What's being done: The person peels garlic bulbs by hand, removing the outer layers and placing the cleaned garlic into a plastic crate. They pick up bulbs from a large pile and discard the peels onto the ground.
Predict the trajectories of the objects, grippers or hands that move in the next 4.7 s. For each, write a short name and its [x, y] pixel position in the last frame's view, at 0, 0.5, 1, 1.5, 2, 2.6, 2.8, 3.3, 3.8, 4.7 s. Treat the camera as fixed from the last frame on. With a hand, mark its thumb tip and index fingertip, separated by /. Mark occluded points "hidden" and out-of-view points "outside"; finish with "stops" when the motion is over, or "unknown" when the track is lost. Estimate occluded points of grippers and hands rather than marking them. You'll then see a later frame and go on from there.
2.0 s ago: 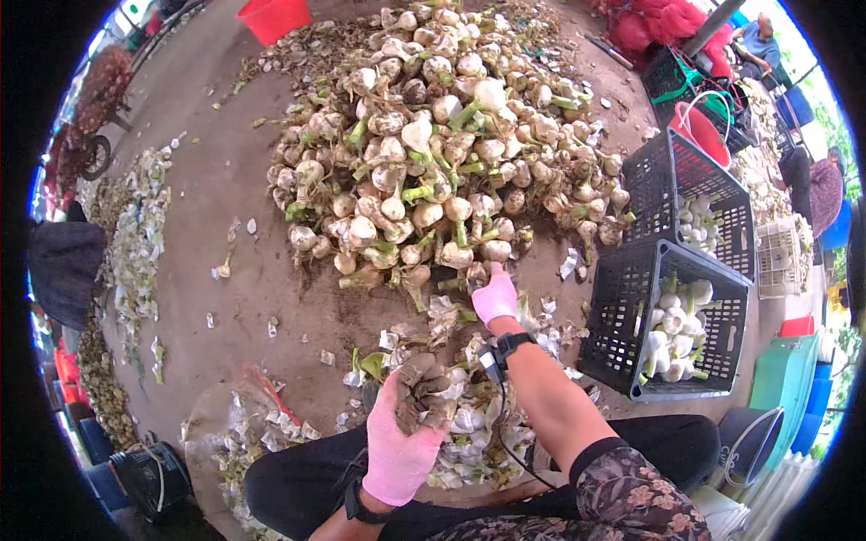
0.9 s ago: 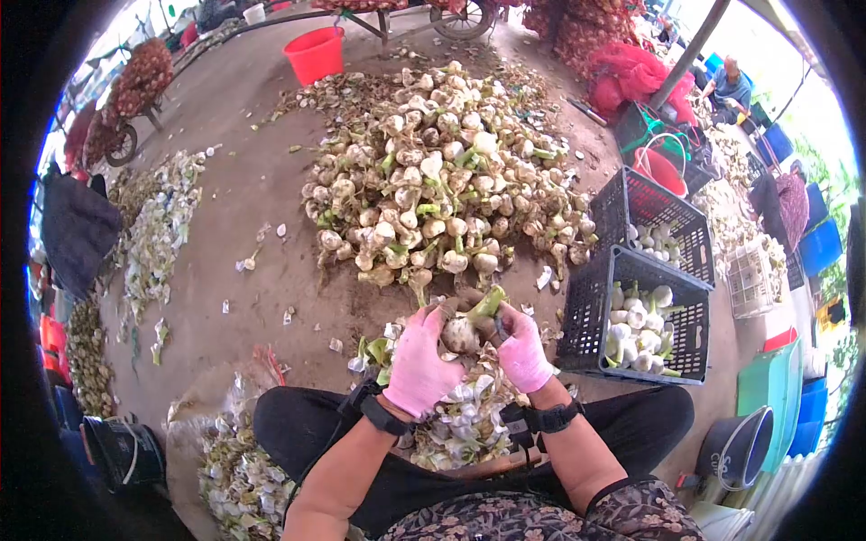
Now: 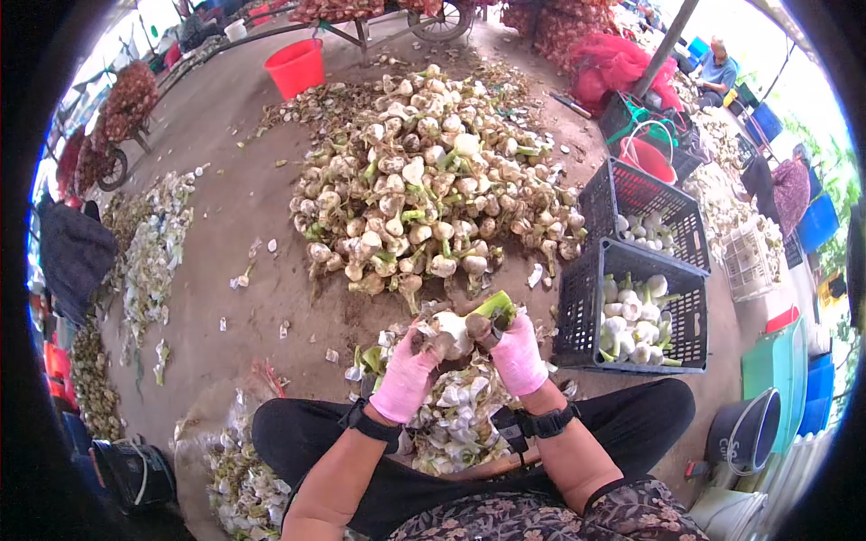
large garlic bulb with long green stem: [451, 334] [451, 335] [445, 322] [470, 353] [467, 340] [468, 358] [471, 367] [466, 347] [487, 377] [618, 297]
left hand: [442, 339]/[446, 321] [434, 324]/[455, 319] [453, 340]/[450, 317] [460, 373]/[452, 332] [474, 362]/[458, 325] [449, 338]/[469, 335] [453, 353]/[473, 343] [464, 344]/[462, 329] [485, 377]/[491, 343] [481, 354]/[481, 343]
right hand: [470, 324]/[468, 312] [477, 335]/[478, 326] [481, 342]/[479, 325] [505, 315]/[500, 302] [500, 343]/[487, 320] [491, 323]/[490, 318] [493, 351]/[483, 343] [499, 354]/[487, 333] [503, 338]/[494, 331] [609, 315]/[599, 295]

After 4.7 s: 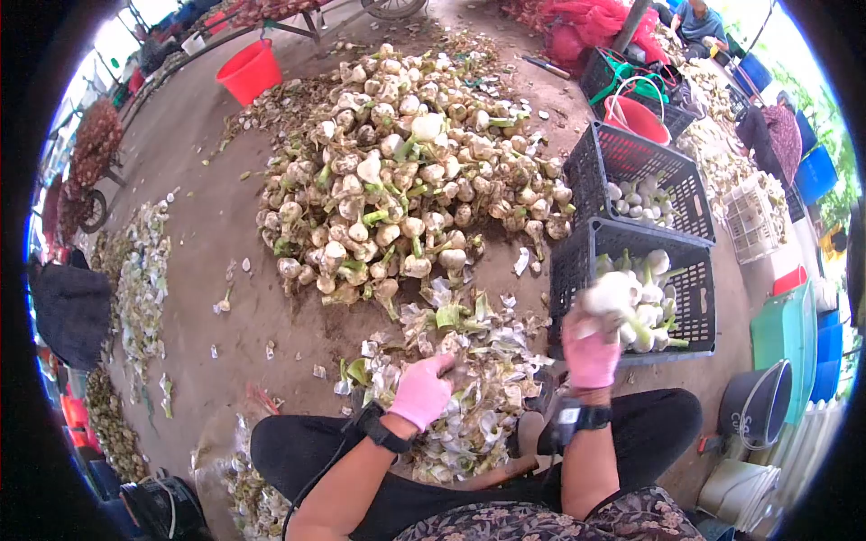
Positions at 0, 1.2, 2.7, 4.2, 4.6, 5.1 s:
garlic bulb with pale yellow-green stem: hidden [422, 342] [419, 367] [433, 384] [418, 377] [420, 377]
left hand: [456, 375]/[456, 360] [421, 370]/[397, 321] [421, 390]/[404, 342] [448, 415]/[427, 357] [431, 407]/[410, 345] [415, 386]/[422, 357]
right hand: [602, 319]/[589, 294] [435, 350]/[435, 324] [454, 359]/[443, 329] [456, 322]/[457, 309] [473, 354]/[460, 311] [458, 391]/[431, 373]

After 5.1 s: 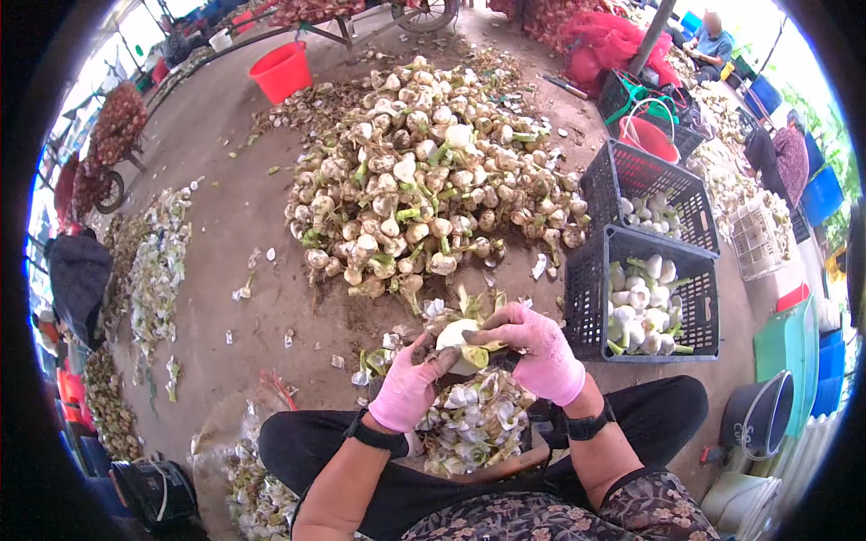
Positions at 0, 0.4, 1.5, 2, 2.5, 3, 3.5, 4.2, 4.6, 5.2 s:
garlic bulb with pale yellow-green stem: [460, 345] [479, 361] [461, 365] [485, 383] [477, 350] [485, 351] [621, 284] hidden hidden hidden
garlic bulb with thick green stem: hidden hidden hidden hidden hidden hidden hidden [422, 323] [451, 327] [445, 339]
small dark peeling knife: hidden hidden [509, 355] [497, 340] hidden hidden hidden hidden hidden [488, 329]
left hand: [455, 352]/[459, 331] [470, 377]/[471, 346] [471, 376]/[470, 349] [484, 398]/[481, 353] [483, 369]/[474, 331] [477, 359]/[478, 323] [489, 344]/[485, 315] [437, 343]/[418, 320] [453, 335]/[437, 313] [454, 360]/[435, 322]
right hand: [493, 359]/[473, 338] [501, 312]/[496, 308] [501, 355]/[484, 343] [502, 338]/[499, 331] [523, 360]/[502, 335] [527, 357]/[520, 337] [617, 300]/[603, 281] [448, 299]/[444, 278] [478, 327]/[472, 296] [477, 336]/[462, 305]

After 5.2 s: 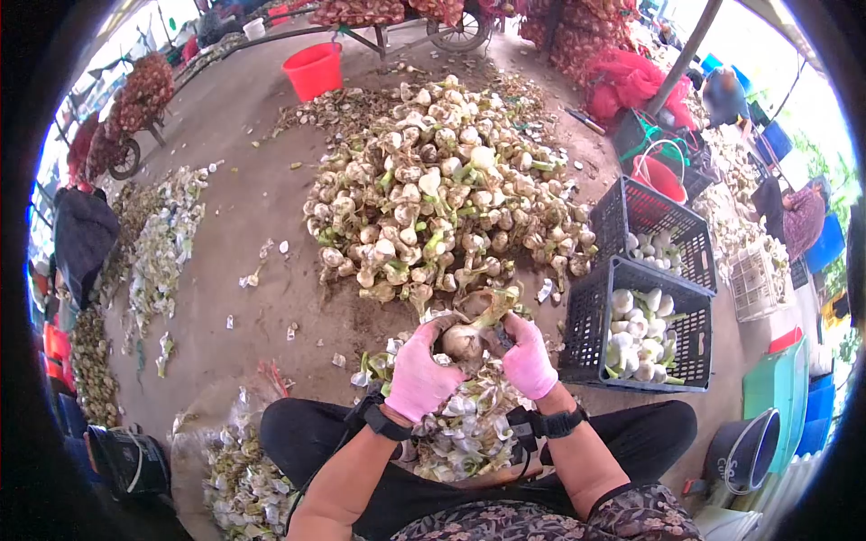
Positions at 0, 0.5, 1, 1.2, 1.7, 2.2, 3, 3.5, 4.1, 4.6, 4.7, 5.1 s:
garlic bulb with thick green stem: [461, 342] [456, 345] [483, 369] [478, 365] [475, 348] [467, 346] [480, 377] [474, 363] [471, 365] [503, 353] [538, 347] hidden
small dark peeling knife: [502, 337] [516, 319] [529, 303] [514, 306] [513, 326] [513, 350] [495, 322] [508, 338] hidden hidden hidden hidden
left hand: [469, 362]/[454, 325] [436, 319]/[468, 324] [480, 379]/[484, 353] [467, 361]/[478, 353] [462, 341]/[480, 334] [453, 335]/[475, 330] [457, 361]/[476, 356] [490, 383]/[480, 344] [485, 385]/[464, 339] [509, 369]/[493, 330] [534, 370]/[524, 319] [498, 365]/[496, 325]
right hand: [491, 343]/[480, 312] [500, 332]/[496, 319] [517, 300]/[517, 286] [514, 296]/[513, 268] [511, 352]/[495, 332] [510, 343]/[495, 320] [497, 318]/[491, 305] [495, 343]/[492, 322] [516, 340]/[504, 328] [522, 350]/[504, 338] [564, 330]/[531, 331] [549, 304]/[543, 294]

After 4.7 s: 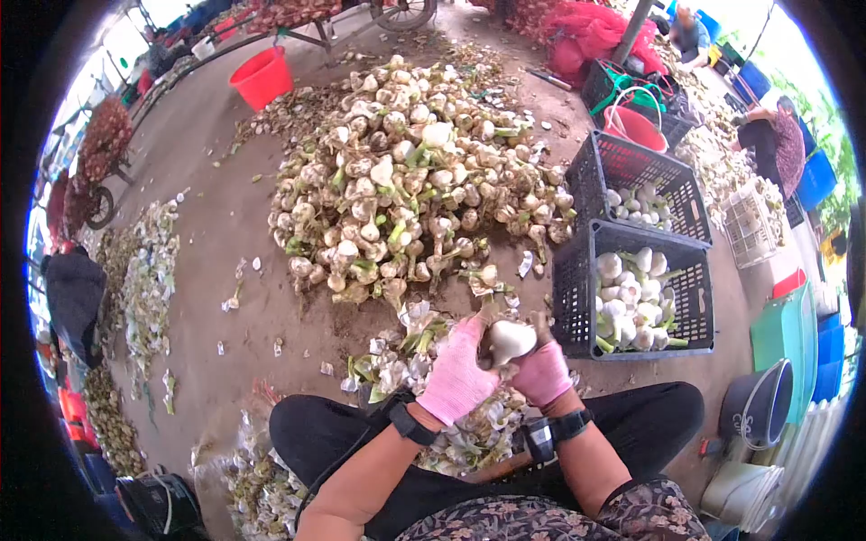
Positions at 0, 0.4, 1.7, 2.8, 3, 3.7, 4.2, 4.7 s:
medium garlic bulb with slim green stem: hidden hidden [403, 352] [412, 346] [432, 355] [433, 355] [443, 371] [437, 359]
small dark peeling knife: hidden hidden [435, 337] [467, 339] [469, 319] [475, 344] [463, 352] [452, 359]
left hand: [506, 368]/[488, 314] [468, 364]/[462, 320] [415, 367]/[390, 331] [430, 359]/[410, 326] [433, 376]/[422, 334] [438, 374]/[433, 335] [431, 373]/[428, 330] [446, 371]/[423, 324]
right hand: [540, 315]/[503, 321] [526, 283]/[519, 273] [411, 339]/[404, 322] [455, 340]/[448, 318] [470, 324]/[456, 302] [464, 351]/[450, 332] [466, 323]/[469, 313] [443, 361]/[436, 342]

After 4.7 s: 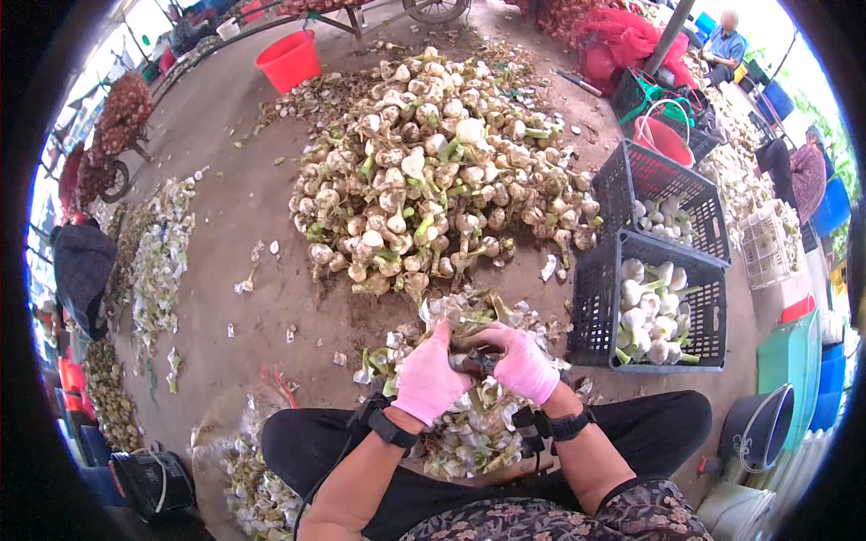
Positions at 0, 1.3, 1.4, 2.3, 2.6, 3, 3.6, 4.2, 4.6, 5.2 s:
small garlic bulb with short stem: hidden [489, 249] [486, 274] [437, 340] [436, 340] [448, 341] [442, 343] [450, 342] [444, 344] [455, 354]
small dark peeling knife: [480, 361] hidden hidden hidden hidden [496, 330] [499, 326] [502, 322] [493, 333] [480, 351]
left hand: [472, 372]/[452, 324] [461, 370]/[451, 333] [460, 370]/[450, 332] [437, 366]/[424, 326] [430, 367]/[414, 327] [426, 337]/[448, 325] [433, 354]/[439, 322] [441, 359]/[441, 318] [443, 356]/[450, 333] [443, 351]/[459, 334]
right hand: [472, 363]/[465, 342] [504, 261]/[502, 251] [495, 270]/[495, 265] [447, 321]/[441, 314] [449, 331]/[443, 319] [470, 335]/[466, 325] [469, 333]/[462, 325] [500, 327]/[485, 294] [486, 350]/[466, 329] [486, 348]/[478, 326]

